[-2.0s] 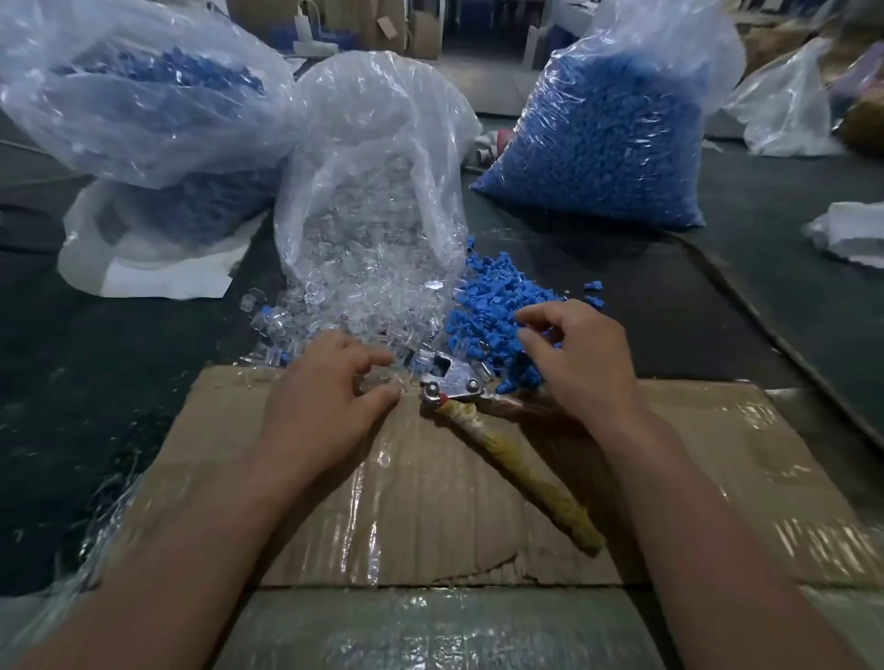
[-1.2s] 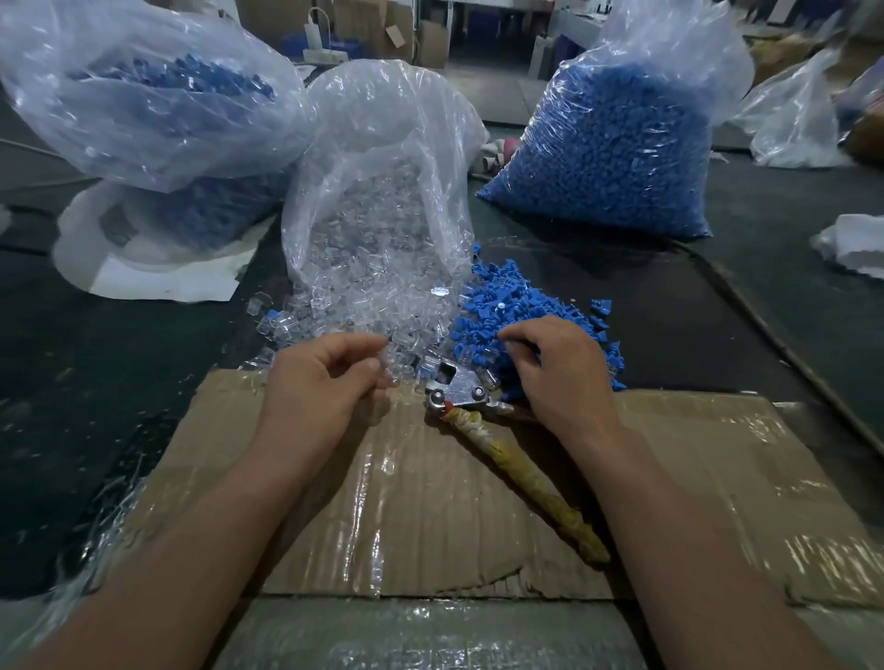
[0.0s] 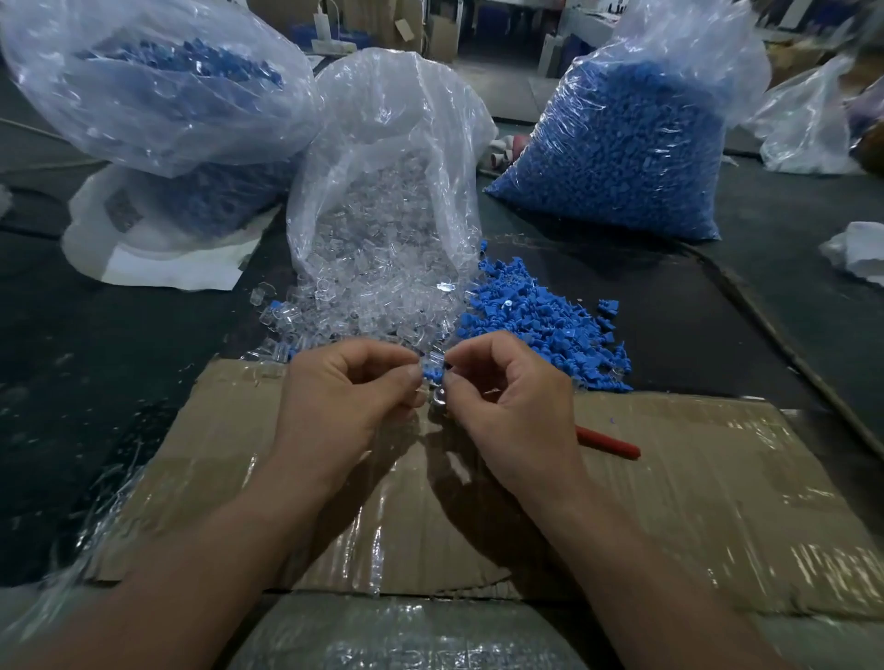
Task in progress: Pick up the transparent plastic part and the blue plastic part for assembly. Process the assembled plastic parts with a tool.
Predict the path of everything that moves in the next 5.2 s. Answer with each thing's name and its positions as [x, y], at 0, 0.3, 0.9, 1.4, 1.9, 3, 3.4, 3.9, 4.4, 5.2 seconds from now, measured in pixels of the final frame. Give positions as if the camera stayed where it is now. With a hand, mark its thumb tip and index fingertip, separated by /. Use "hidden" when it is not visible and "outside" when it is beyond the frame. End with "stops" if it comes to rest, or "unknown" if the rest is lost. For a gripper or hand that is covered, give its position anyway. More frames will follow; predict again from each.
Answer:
pliers with yellow and red handles: [587, 438] [587, 438] [587, 438] [587, 438] [587, 438] [495, 398] [475, 367] [469, 380] [463, 386] [494, 430]
transparent plastic part: [430, 363] [434, 368] [429, 382] [429, 381] hidden [407, 369] [405, 357] [406, 354] [404, 376] [400, 408]
blue plastic part: [434, 373] [438, 375] [439, 381] [437, 379] [434, 388] [406, 359] [402, 347] [403, 345] [400, 346] [407, 412]
left hand: [421, 369]/[422, 357] [435, 379]/[451, 363] [432, 392]/[441, 371] [432, 392]/[441, 373] [431, 398]/[439, 386] [403, 374]/[403, 364] [402, 360]/[406, 347] [404, 357]/[408, 347] [407, 361]/[402, 355] [399, 410]/[401, 399]
right hand: [433, 374]/[434, 363] [430, 376]/[433, 373] [428, 394]/[430, 338] [442, 384]/[430, 346] [437, 396]/[425, 360] [526, 420]/[527, 404] [502, 405]/[503, 372] [487, 418]/[489, 388] [474, 421]/[478, 408] [506, 468]/[487, 407]

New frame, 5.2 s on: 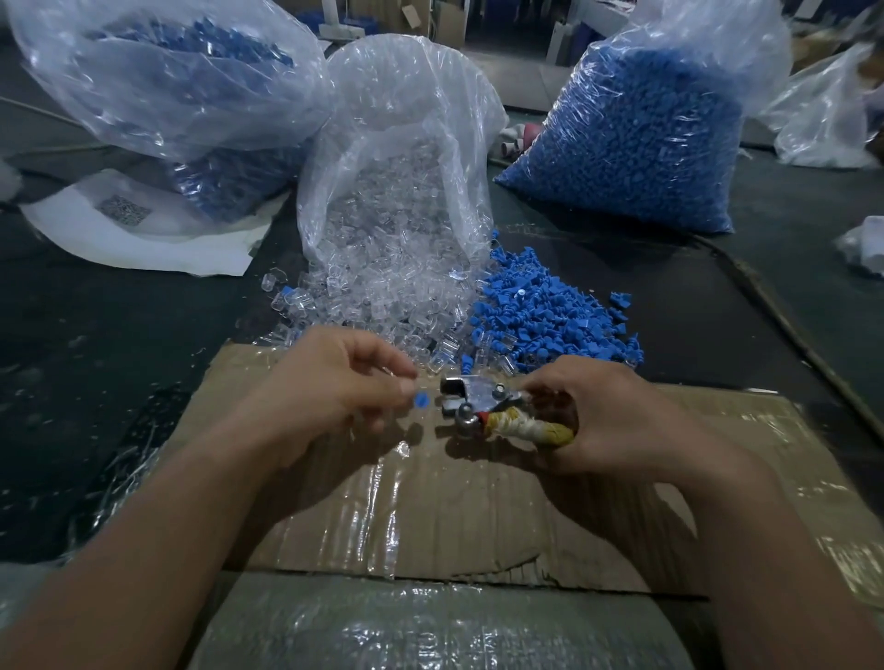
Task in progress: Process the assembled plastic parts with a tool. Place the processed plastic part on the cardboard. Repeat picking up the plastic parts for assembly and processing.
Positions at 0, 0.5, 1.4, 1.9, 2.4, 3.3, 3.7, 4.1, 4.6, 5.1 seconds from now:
pliers with yellow and red handles: [514, 417] [531, 433] [488, 427] [488, 427] [488, 427] [488, 427] [488, 427] [488, 427] [530, 437] [528, 405]
transparent plastic part: [414, 395] [396, 481] stops
blue plastic part: [421, 399] [378, 482] stops
transparent plastic part: hidden hidden [418, 358] [440, 360] [443, 372] [445, 376] [452, 375] [441, 372] [428, 369] [423, 360]
blue plastic part: hidden hidden [523, 379] [465, 363] [452, 373] [453, 374] [462, 373] [457, 384] [431, 358] [421, 351]
left hand: [413, 397]/[415, 386] [403, 362]/[398, 353] [410, 356]/[433, 341] [438, 373]/[450, 344] [449, 384]/[456, 360] [454, 392]/[457, 379] [451, 392]/[459, 382] [452, 396]/[460, 386] [429, 374]/[425, 363] [415, 365]/[414, 355]
right hand: [520, 457]/[500, 396] [539, 488]/[517, 396] [511, 375]/[511, 362] [465, 366]/[471, 353] [448, 378]/[449, 373] [435, 395]/[437, 361] [451, 382]/[450, 334] [448, 393]/[444, 355] [542, 490]/[535, 408] [544, 425]/[534, 407]

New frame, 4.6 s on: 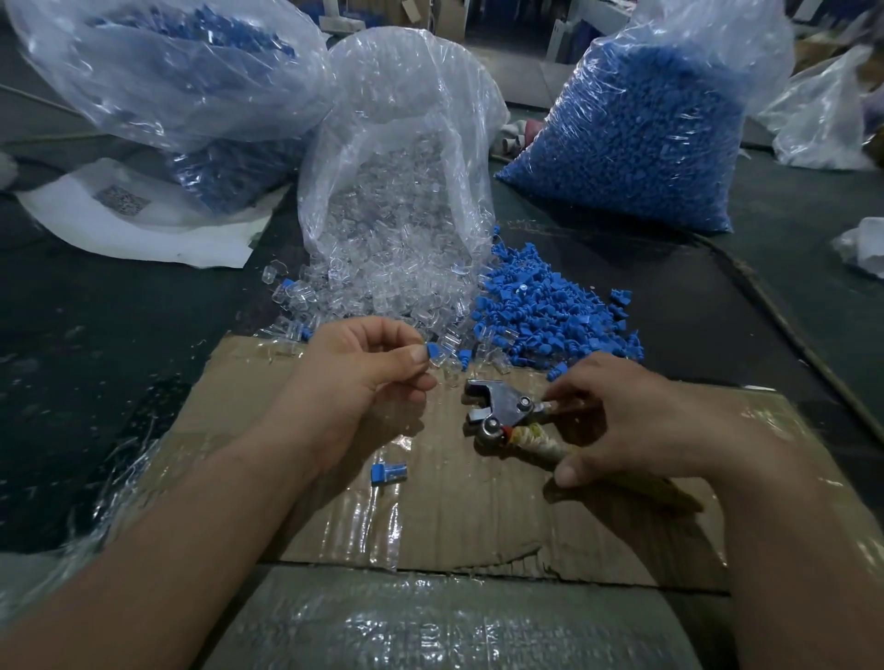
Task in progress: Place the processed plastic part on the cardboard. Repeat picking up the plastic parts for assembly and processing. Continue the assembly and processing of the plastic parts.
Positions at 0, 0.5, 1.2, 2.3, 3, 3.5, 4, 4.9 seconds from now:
pliers with yellow and red handles: [532, 428] [530, 397] [499, 366] [495, 371] [524, 413] [513, 426] [508, 426] [489, 424]
transparent plastic part: [430, 362] [424, 353] [434, 339] [437, 337] [427, 472] [427, 481] stops
blue plastic part: [432, 351] [423, 343] [431, 329] [433, 327] [429, 483] [421, 499] stops
left hand: [431, 366]/[427, 355] [417, 357]/[416, 347] [428, 334]/[427, 326] [424, 339]/[430, 336] [434, 481]/[444, 460] [419, 352]/[425, 309] [428, 357]/[421, 347] [418, 350]/[424, 342]
right hand: [542, 482]/[536, 401] [544, 419]/[534, 401] [489, 398]/[504, 369] [484, 402]/[494, 391] [508, 470]/[517, 399] [496, 488]/[499, 398] [485, 460]/[498, 400] [554, 321]/[550, 318]

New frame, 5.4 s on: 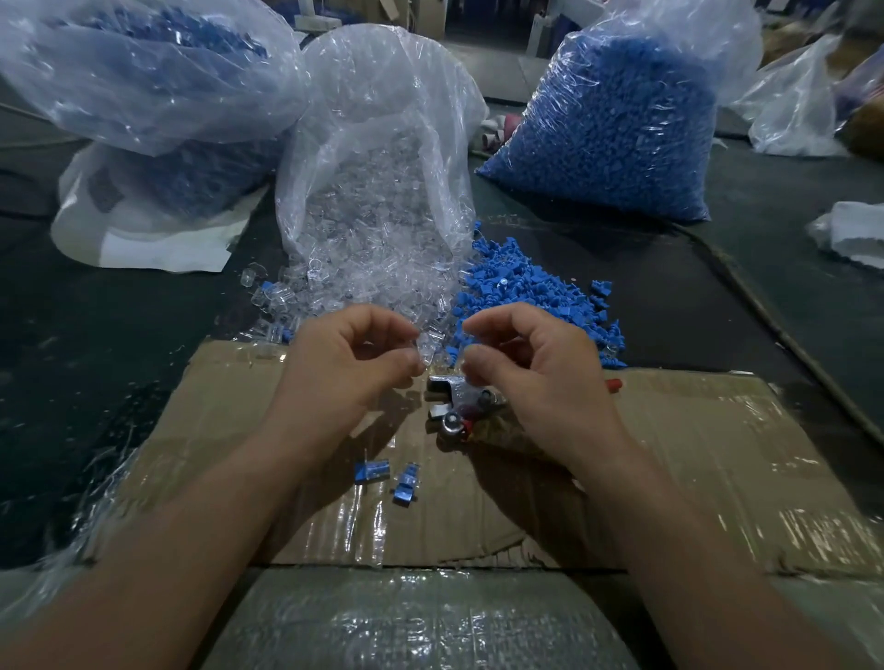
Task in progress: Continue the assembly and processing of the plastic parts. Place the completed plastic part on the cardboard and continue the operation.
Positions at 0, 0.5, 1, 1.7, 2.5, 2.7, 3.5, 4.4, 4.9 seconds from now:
pliers with yellow and red handles: [479, 406] [479, 406] [479, 406] [479, 406] [501, 422] [496, 413] [473, 347] [465, 355] [474, 351]
transparent plastic part: [425, 345] [435, 355] [432, 362] [426, 359] [420, 356] [416, 355] [406, 331] stops
blue plastic part: [467, 341] [442, 352] [440, 361] [439, 374] [419, 345] [415, 344] [401, 322] stops
left hand: [419, 357]/[419, 337] [443, 371]/[450, 353] [427, 372]/[440, 355] [438, 384]/[443, 370] [414, 359]/[413, 348] [411, 360]/[410, 347] [403, 330]/[401, 322] stops
right hand: [455, 351]/[455, 329] [433, 363]/[435, 347] [433, 375]/[431, 321] [436, 379]/[431, 345] [521, 487]/[506, 388] [521, 449]/[511, 396] [487, 383]/[488, 348] [479, 388]/[466, 355] [480, 383]/[473, 338]

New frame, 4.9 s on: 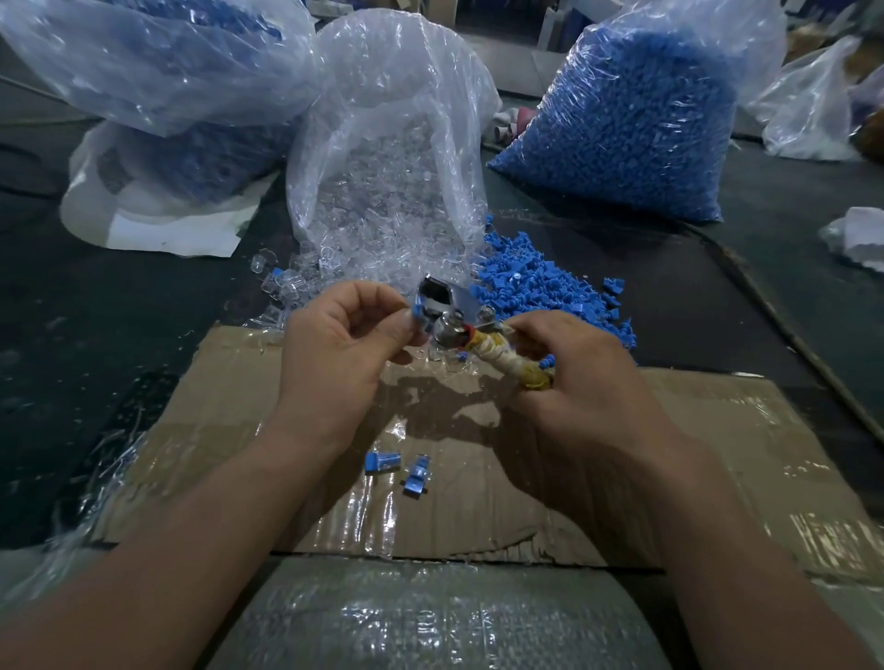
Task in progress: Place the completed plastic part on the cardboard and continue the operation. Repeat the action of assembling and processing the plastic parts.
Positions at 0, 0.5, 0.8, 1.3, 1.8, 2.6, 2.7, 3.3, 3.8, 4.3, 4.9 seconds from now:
pliers with yellow and red handles: [490, 344] [504, 385] [499, 399] [491, 406] [499, 413] stops
transparent plastic part: [420, 321] [442, 448] [455, 488] stops
blue plastic part: [417, 311] [447, 460] [444, 506] stops
transparent plastic part: hidden hidden hidden hidden [415, 309] [443, 338] [445, 338] [449, 342] [445, 343] [451, 348] [454, 351]
blue plastic part: hidden hidden hidden hidden hidden hidden hidden [500, 338] [455, 345] [459, 348] [462, 349]
left hand: [414, 318]/[414, 309] [446, 448]/[456, 427] [444, 382]/[434, 380] [421, 348]/[423, 339] [416, 325]/[420, 287] [436, 350]/[442, 330] [439, 351]/[446, 330] [442, 358]/[450, 336] [444, 350]/[448, 336] [454, 359]/[467, 345] [449, 373]/[459, 355]
right hand: [493, 377]/[487, 331] [515, 418]/[509, 370] [497, 461]/[496, 375] [485, 474]/[493, 376] [507, 348]/[519, 339] [492, 340]/[491, 327] [497, 338]/[494, 331] [495, 334]/[484, 321] [453, 355]/[450, 341] [445, 358]/[446, 328] [462, 351]/[454, 324]

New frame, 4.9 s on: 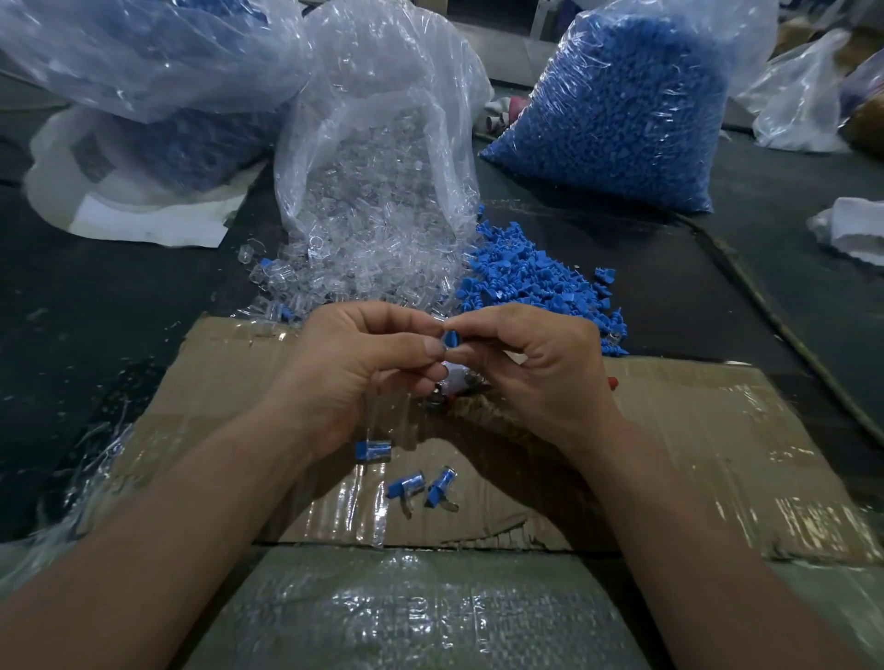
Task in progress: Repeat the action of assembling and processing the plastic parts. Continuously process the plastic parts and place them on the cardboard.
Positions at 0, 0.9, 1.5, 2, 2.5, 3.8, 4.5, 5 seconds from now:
pliers with yellow and red handles: [467, 391] [467, 391] [487, 402] [488, 368] [480, 326] [471, 337] [485, 382] [479, 391]
transparent plastic part: [443, 340] [439, 350] [422, 327] [412, 318] [407, 302] [407, 307] [439, 352] [456, 509]
blue plastic part: [452, 338] [447, 350] [422, 316] [410, 307] [404, 291] [402, 299] [445, 359] [473, 504]
left hand: [439, 362]/[449, 344] [442, 361]/[447, 353] [418, 332]/[414, 321] [404, 320]/[401, 310] [398, 302]/[398, 295] [401, 309]/[403, 300] [427, 361]/[433, 345] [473, 482]/[483, 461]
right hand: [452, 340]/[444, 313] [441, 358]/[436, 326] [498, 468]/[497, 378] [516, 386]/[510, 367] [486, 368]/[486, 335] [487, 380]/[483, 361] [480, 432]/[484, 372] [466, 460]/[466, 355]

